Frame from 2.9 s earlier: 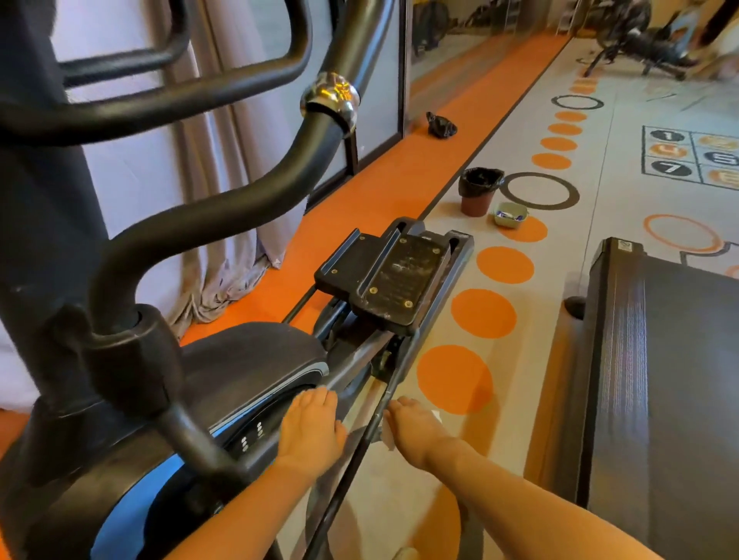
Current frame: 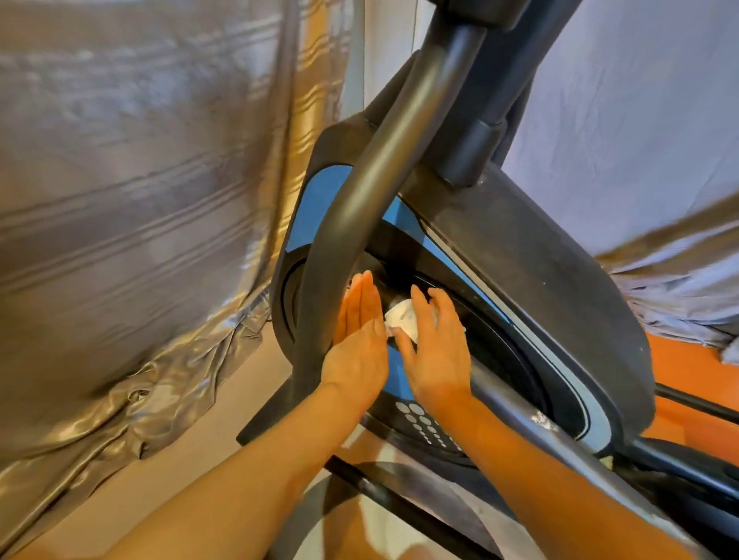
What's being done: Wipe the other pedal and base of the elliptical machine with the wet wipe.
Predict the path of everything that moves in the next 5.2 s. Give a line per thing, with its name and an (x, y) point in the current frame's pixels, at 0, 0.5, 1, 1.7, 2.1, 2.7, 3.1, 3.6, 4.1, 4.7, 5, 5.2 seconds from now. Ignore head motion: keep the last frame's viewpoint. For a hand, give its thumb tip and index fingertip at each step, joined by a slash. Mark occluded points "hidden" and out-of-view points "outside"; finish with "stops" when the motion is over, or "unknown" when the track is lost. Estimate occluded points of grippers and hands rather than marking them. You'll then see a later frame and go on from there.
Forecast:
white wet wipe: (403, 319) (399, 316) (411, 329) (407, 324) (434, 352) (472, 382) (453, 366) (452, 365) (498, 402) (491, 406) (503, 414) (494, 410)
right hand: (390, 328)/(416, 288) (406, 311)/(409, 300) (418, 343)/(428, 291) (409, 369)/(422, 311) (442, 389)/(446, 332) (475, 418)/(490, 363) (455, 409)/(471, 350) (449, 401)/(469, 349) (504, 443)/(518, 385) (505, 432)/(505, 382) (510, 430)/(522, 388) (495, 418)/(509, 378)

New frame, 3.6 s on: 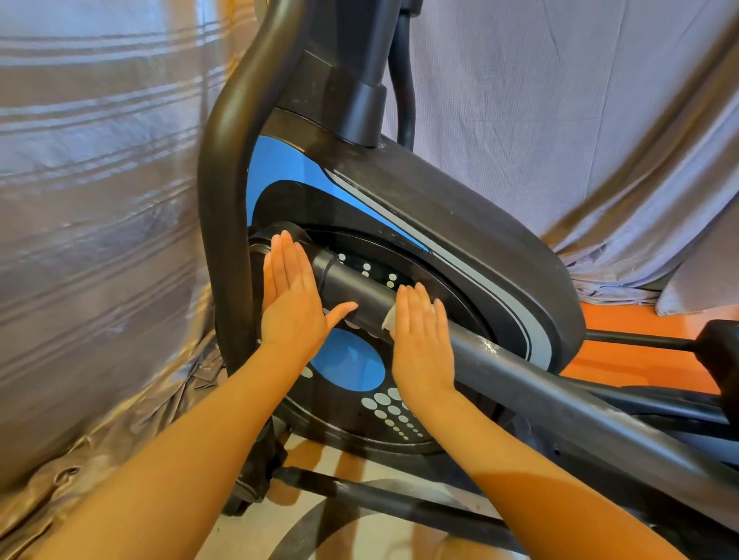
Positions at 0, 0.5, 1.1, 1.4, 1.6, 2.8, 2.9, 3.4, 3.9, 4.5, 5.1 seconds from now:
white wet wipe: (394, 319) (446, 345) (439, 348) (450, 351) (438, 344) (462, 348) (504, 365) (412, 315) (452, 337) (422, 328) (510, 375)
right hand: (400, 359)/(406, 297) (462, 388)/(458, 320) (460, 375)/(443, 316) (462, 369)/(460, 318) (440, 351)/(446, 311) (478, 396)/(456, 329) (514, 416)/(483, 354) (424, 357)/(396, 309) (442, 355)/(457, 312) (413, 345)/(418, 305) (514, 381)/(521, 350)

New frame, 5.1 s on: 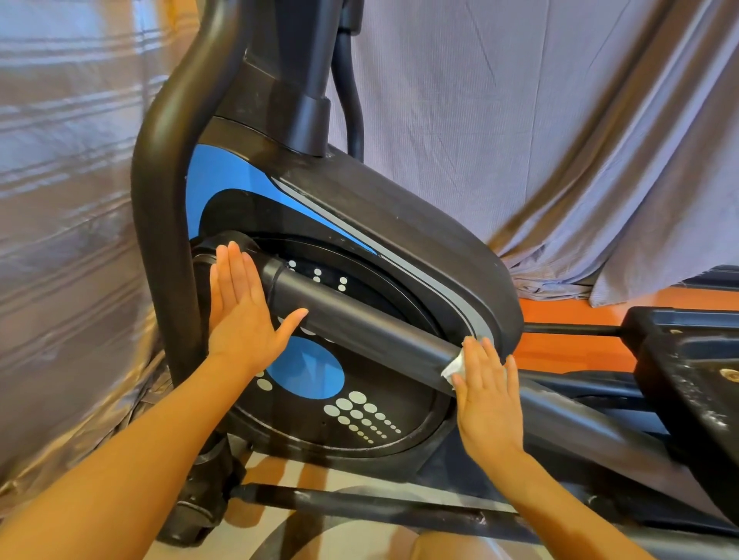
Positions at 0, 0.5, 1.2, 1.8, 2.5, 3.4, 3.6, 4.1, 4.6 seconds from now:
white wet wipe: (458, 367) (464, 377) (459, 368) (493, 380) (526, 399) (549, 410) (527, 403) (528, 403) (607, 430)
left hand: (304, 306)/(245, 250) (303, 306)/(246, 250) (304, 305)/(244, 249) (423, 372)/(420, 333) (466, 383)/(474, 344) (464, 384)/(470, 347) stops
right hand: (462, 372)/(468, 343) (487, 410)/(473, 350) (475, 405)/(462, 346) (506, 391)/(490, 368) (525, 408)/(535, 374) (554, 416)/(560, 384) (526, 415)/(534, 375) (525, 413)/(538, 378) (612, 433)/(632, 412)

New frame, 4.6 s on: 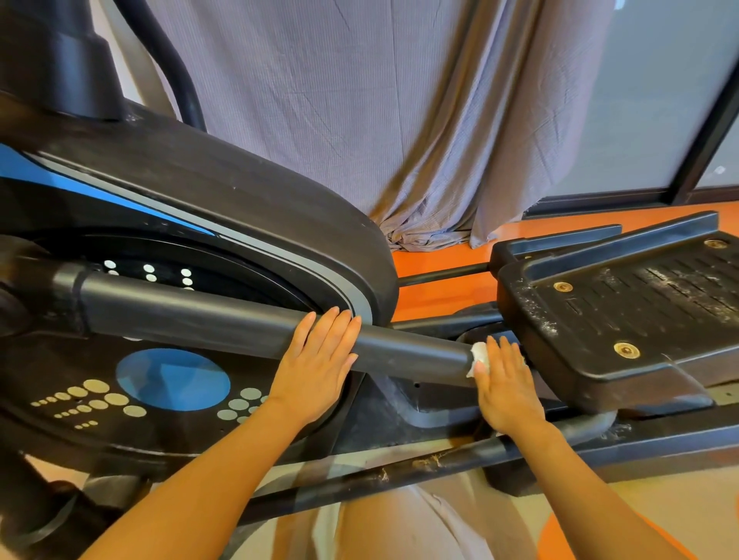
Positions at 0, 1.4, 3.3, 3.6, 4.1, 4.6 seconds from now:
white wet wipe: (479, 358) (402, 347) (178, 538) (176, 544) (169, 545) (163, 547)
left hand: (350, 353)/(348, 316) (314, 379)/(326, 327) outside/(132, 529) outside/(128, 528) outside/(127, 542) outside/(122, 548)
right hand: (482, 360)/(497, 337) (398, 358)/(402, 321) (196, 523)/(159, 511) (185, 545)/(163, 515) outside/(121, 522) (172, 559)/(145, 513)

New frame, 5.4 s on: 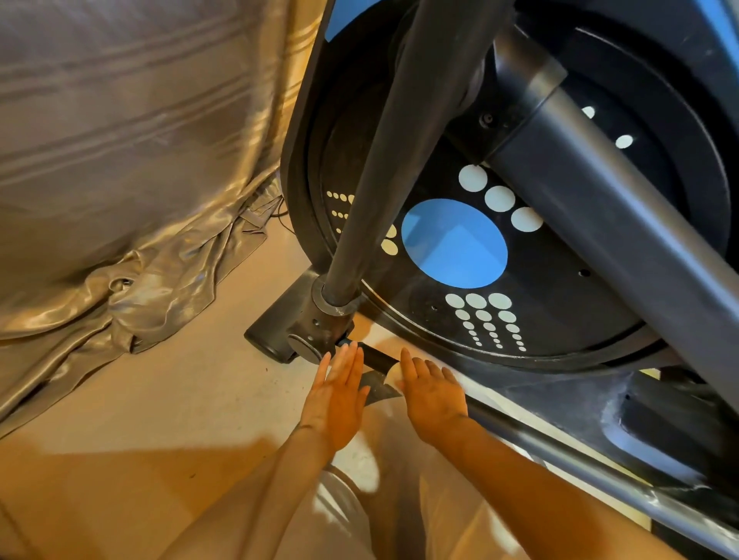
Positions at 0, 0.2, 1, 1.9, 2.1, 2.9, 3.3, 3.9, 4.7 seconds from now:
white wet wipe: (396, 376) (418, 386) (462, 412) (480, 422) (503, 434) (532, 443) (568, 464) (625, 485) (678, 510)
left hand: (366, 387)/(359, 347) (368, 380)/(360, 343) (398, 377)/(356, 344) (418, 372)/(357, 344) stops
right hand: (400, 384)/(404, 346) (422, 397)/(421, 353) (467, 436)/(459, 374) (479, 440)/(484, 384) (508, 495)/(507, 403) (524, 461)/(543, 403) (566, 481)/(572, 438) (631, 502)/(635, 468) (670, 525)/(667, 495)

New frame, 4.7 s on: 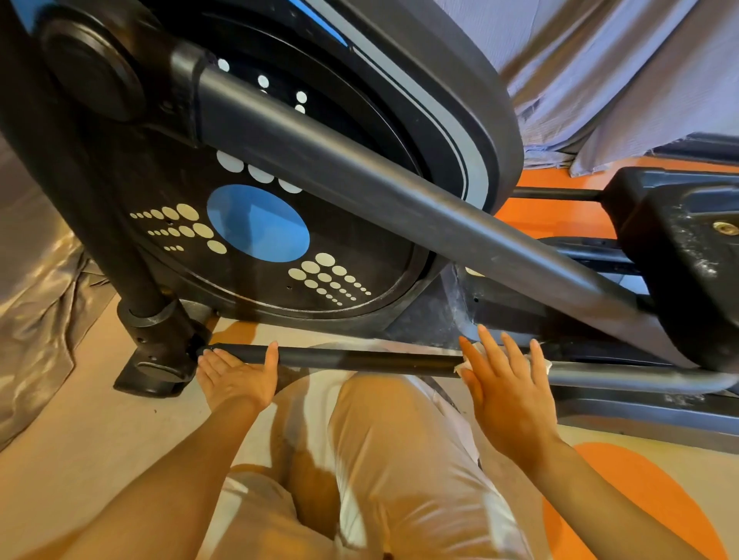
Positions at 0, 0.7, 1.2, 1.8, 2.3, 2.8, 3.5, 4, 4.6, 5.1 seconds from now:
white wet wipe: (476, 364) (510, 369) (532, 364) (528, 361) (539, 363) (552, 367) (607, 367) (622, 371) (632, 380) (560, 376)
left hand: (273, 346)/(216, 349) (273, 345)/(217, 347) (274, 346)/(216, 347) (269, 345)/(222, 345) (403, 341)/(390, 320) (501, 348)/(488, 318) (499, 353)/(479, 350) (503, 349)/(477, 339) stops
right hand: (467, 376)/(473, 357) (505, 368)/(509, 357) (525, 367)/(527, 356) (532, 362)/(531, 358) (549, 362)/(538, 363) (555, 367)/(550, 354) (577, 372)/(569, 353) (625, 374)/(618, 366) (640, 383)/(630, 367) (549, 386)/(539, 361)

